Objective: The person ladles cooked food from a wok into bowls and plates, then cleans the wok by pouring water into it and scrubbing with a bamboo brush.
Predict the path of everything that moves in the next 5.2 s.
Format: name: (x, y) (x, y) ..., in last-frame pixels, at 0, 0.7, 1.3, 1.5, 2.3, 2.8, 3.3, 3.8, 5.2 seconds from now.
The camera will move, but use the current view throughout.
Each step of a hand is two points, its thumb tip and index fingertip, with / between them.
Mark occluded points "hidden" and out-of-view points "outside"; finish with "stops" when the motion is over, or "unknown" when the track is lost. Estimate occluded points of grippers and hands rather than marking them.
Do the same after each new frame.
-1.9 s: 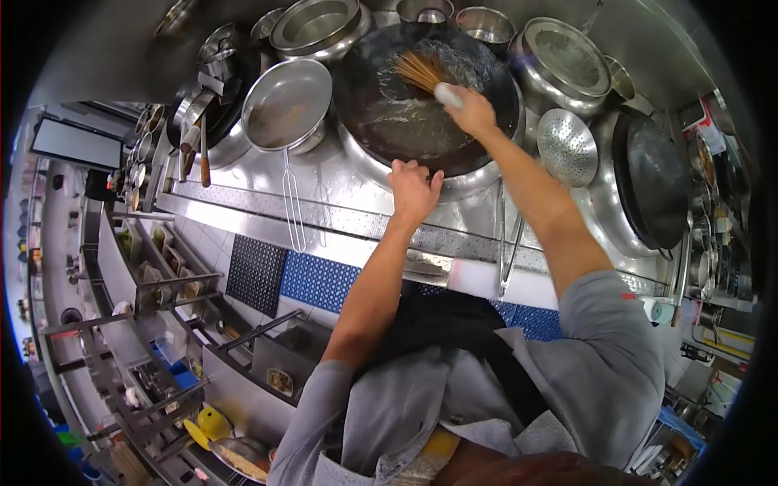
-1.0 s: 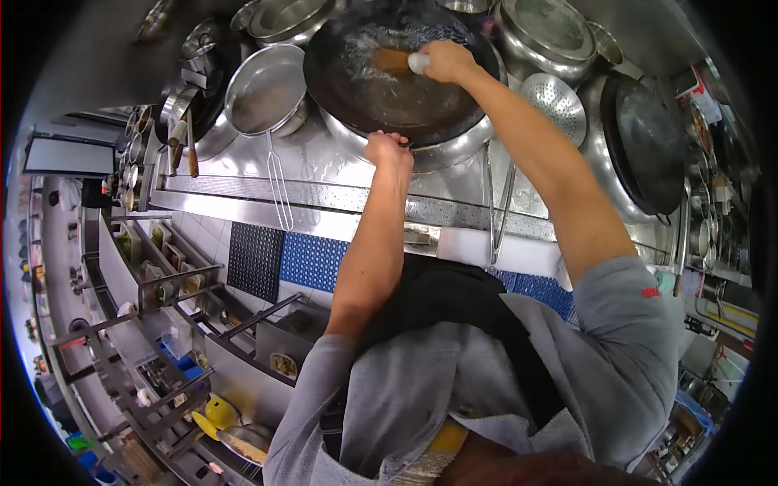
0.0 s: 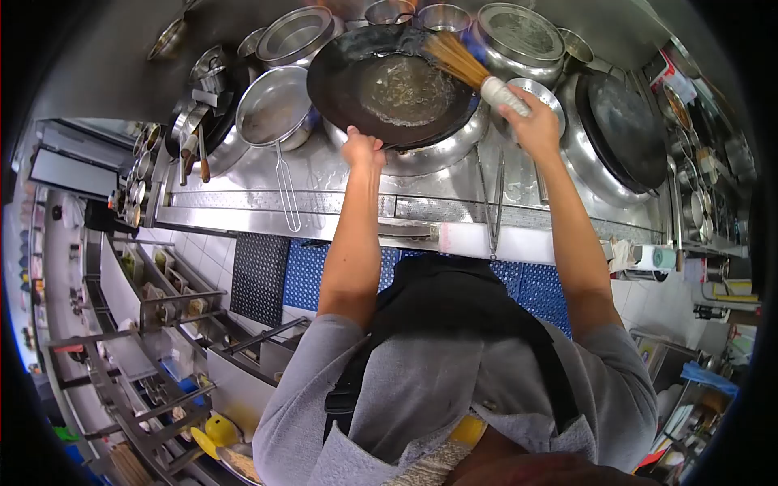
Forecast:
large black wok: (394, 86) (378, 94) (367, 93) (360, 95) (370, 83) (384, 78) (398, 83) (391, 86) (393, 90)
bamboo wok brush: (477, 75) (531, 123) (532, 148) (520, 148) (401, 138) (403, 144) outside (401, 88) (416, 53)
left hand: (349, 126)/(359, 127) (303, 135)/(312, 147) (288, 131)/(291, 149) (281, 132)/(285, 151) (282, 133)/(287, 151) (311, 154)/(318, 174) (375, 136)/(385, 138) (371, 130)/(367, 132) (400, 138)/(397, 140)
right hand: (501, 108)/(510, 89) (546, 160)/(558, 149) (542, 181)/(554, 170) (530, 184)/(542, 171) (420, 169)/(425, 154) (422, 179)/(430, 160) (440, 23)/(437, 2) (435, 93)/(428, 73) (435, 79)/(438, 67)

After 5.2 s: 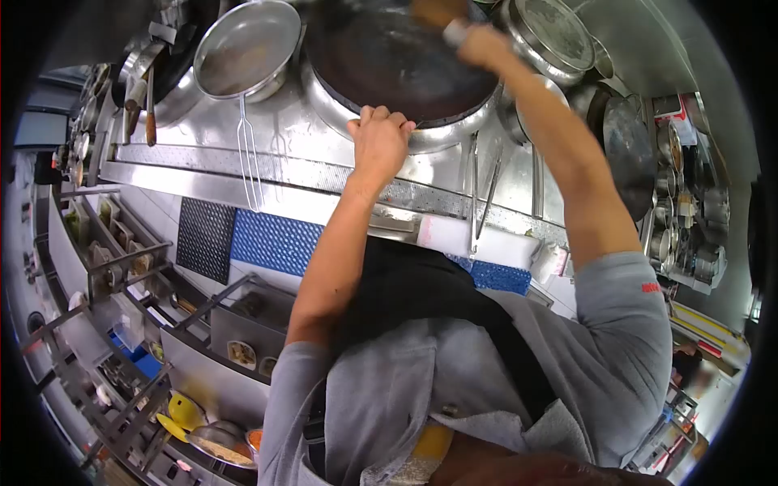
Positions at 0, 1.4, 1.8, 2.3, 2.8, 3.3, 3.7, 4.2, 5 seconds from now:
large black wok: (402, 55) (407, 47) (411, 49) (409, 46) (406, 44) (410, 46) (407, 46) (414, 46) (410, 40)
bamboo wok brush: (446, 21) (405, 80) (404, 60) (421, 91) (409, 95) (462, 81) (445, 92) (484, 27) (441, 11)
left hand: (409, 126)/(404, 126) (419, 123)/(407, 128) (416, 126)/(405, 130) (416, 128)/(404, 133) (388, 130)/(382, 125) (391, 128)/(392, 120) (403, 123)/(400, 119) (418, 127)/(405, 133) (409, 125)/(404, 128)
right hand: (461, 58)/(466, 43) (462, 92)/(457, 75) (445, 87)/(434, 65) (482, 98)/(462, 72) (473, 96)/(443, 69) (493, 77)/(474, 50) (488, 94)/(468, 69) (496, 80)/(478, 52) (466, 50)/(461, 31)

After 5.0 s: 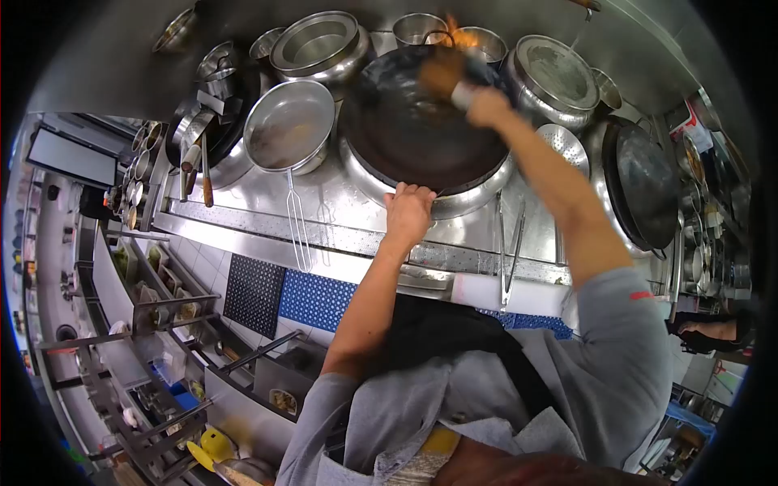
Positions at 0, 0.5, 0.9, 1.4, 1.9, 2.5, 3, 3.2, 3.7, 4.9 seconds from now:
bamboo wok brush: (450, 83) (467, 72) (495, 65) (468, 79) (483, 70) (413, 80) (462, 81) (440, 173) (415, 162) (581, 196)
left hand: (432, 195)/(429, 197) (427, 195)/(424, 190) (403, 200)/(400, 195) (406, 192)/(402, 185) (443, 194)/(432, 198) (442, 195)/(432, 199) (432, 198)/(431, 192) (435, 197)/(430, 194) (440, 197)/(431, 201) (450, 198)/(442, 198)
right hand: (476, 117)/(470, 99) (490, 109)/(487, 92) (499, 102)/(493, 82) (482, 118)/(480, 103) (499, 103)/(501, 94) (423, 127)/(424, 111) (485, 119)/(482, 105) (490, 179)/(465, 150) (468, 179)/(448, 152) (585, 254)/(596, 230)

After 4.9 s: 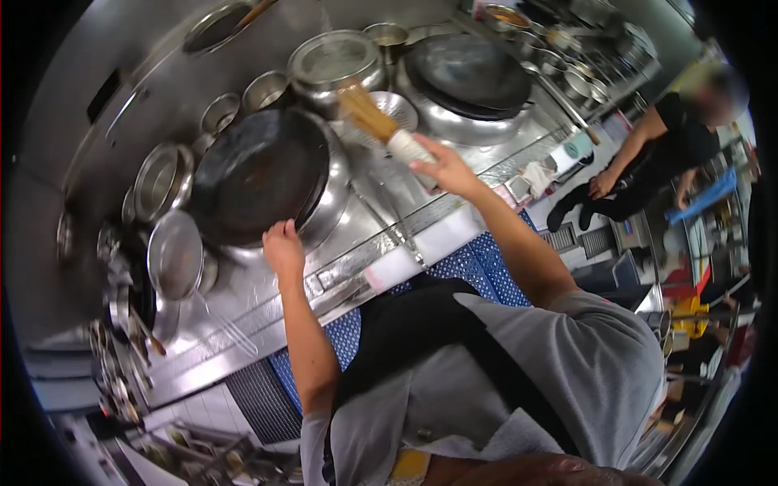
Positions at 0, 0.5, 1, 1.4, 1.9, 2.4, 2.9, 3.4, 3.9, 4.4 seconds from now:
large black wok: (258, 177) (271, 153) stops
bamboo wok brush: (385, 130) (470, 145) (536, 124) (561, 117) stops
right hand: (414, 165)/(417, 141) (495, 178)/(500, 161) unknown

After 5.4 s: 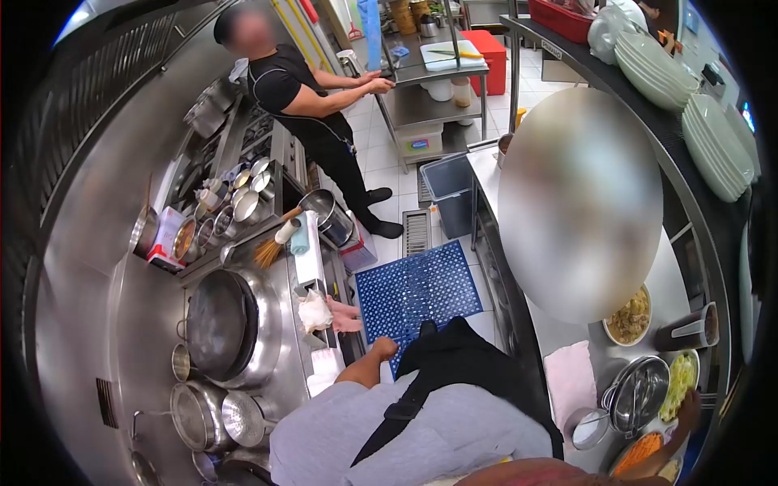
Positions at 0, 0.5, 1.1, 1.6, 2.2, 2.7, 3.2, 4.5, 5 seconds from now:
large black wok: (247, 475) (247, 475) (247, 475) (247, 475) (247, 475) (247, 475) (247, 475) outside outside
bamboo wok brush: (277, 243) (277, 243) (277, 243) (277, 243) (277, 243) (277, 243) (277, 243) (247, 281) (223, 457)
left hand: (392, 352)/(391, 353) (396, 301)/(396, 303) (226, 308)/(229, 311) (236, 282)/(241, 289) (243, 289)/(249, 299) (242, 298)/(248, 305) (240, 299)/(247, 306) outside outside
right hand: (687, 389)/(685, 386) (516, 283)/(511, 272) (451, 270)/(453, 270) (421, 236)/(425, 235) (286, 220)/(281, 217) (284, 219)/(281, 218) (283, 225)/(279, 219) (269, 284)/(260, 274) (228, 447)/(215, 442)

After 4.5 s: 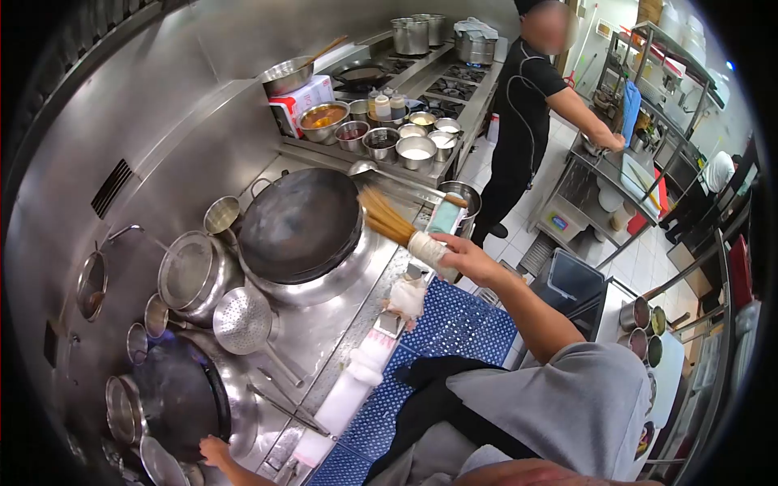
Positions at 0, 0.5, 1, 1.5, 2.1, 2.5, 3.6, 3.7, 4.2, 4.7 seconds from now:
large black wok: (177, 397) (174, 415) (170, 419) (171, 418) (175, 413) (179, 407) (180, 396) stops
bamboo wok brush: (402, 231) (204, 362) (172, 423) (203, 429) (143, 348) (148, 310) (406, 200) (408, 202) (414, 205) (414, 205)
long steel ladle with wooden handle: (407, 183) (407, 183) (407, 183) (407, 183) (407, 183) (407, 183) (407, 183) (407, 183) (400, 180) (320, 167)
left hand: (210, 436)/(204, 440) (198, 447)/(205, 454) (205, 447)/(208, 447) (207, 450)/(208, 449) (208, 447)/(211, 451) (206, 444)/(209, 451) (396, 278)/(391, 269) (392, 268)/(387, 260) (396, 219)/(392, 214) (414, 279)/(416, 288)
right hand: (438, 263)/(427, 240) (234, 372)/(217, 350) (190, 425)/(173, 412) (195, 416)/(180, 414) (168, 378)/(161, 365) (164, 338)/(160, 318) (432, 217)/(424, 199) (433, 213)/(426, 198) (443, 193)/(443, 188) (368, 180)/(360, 182)

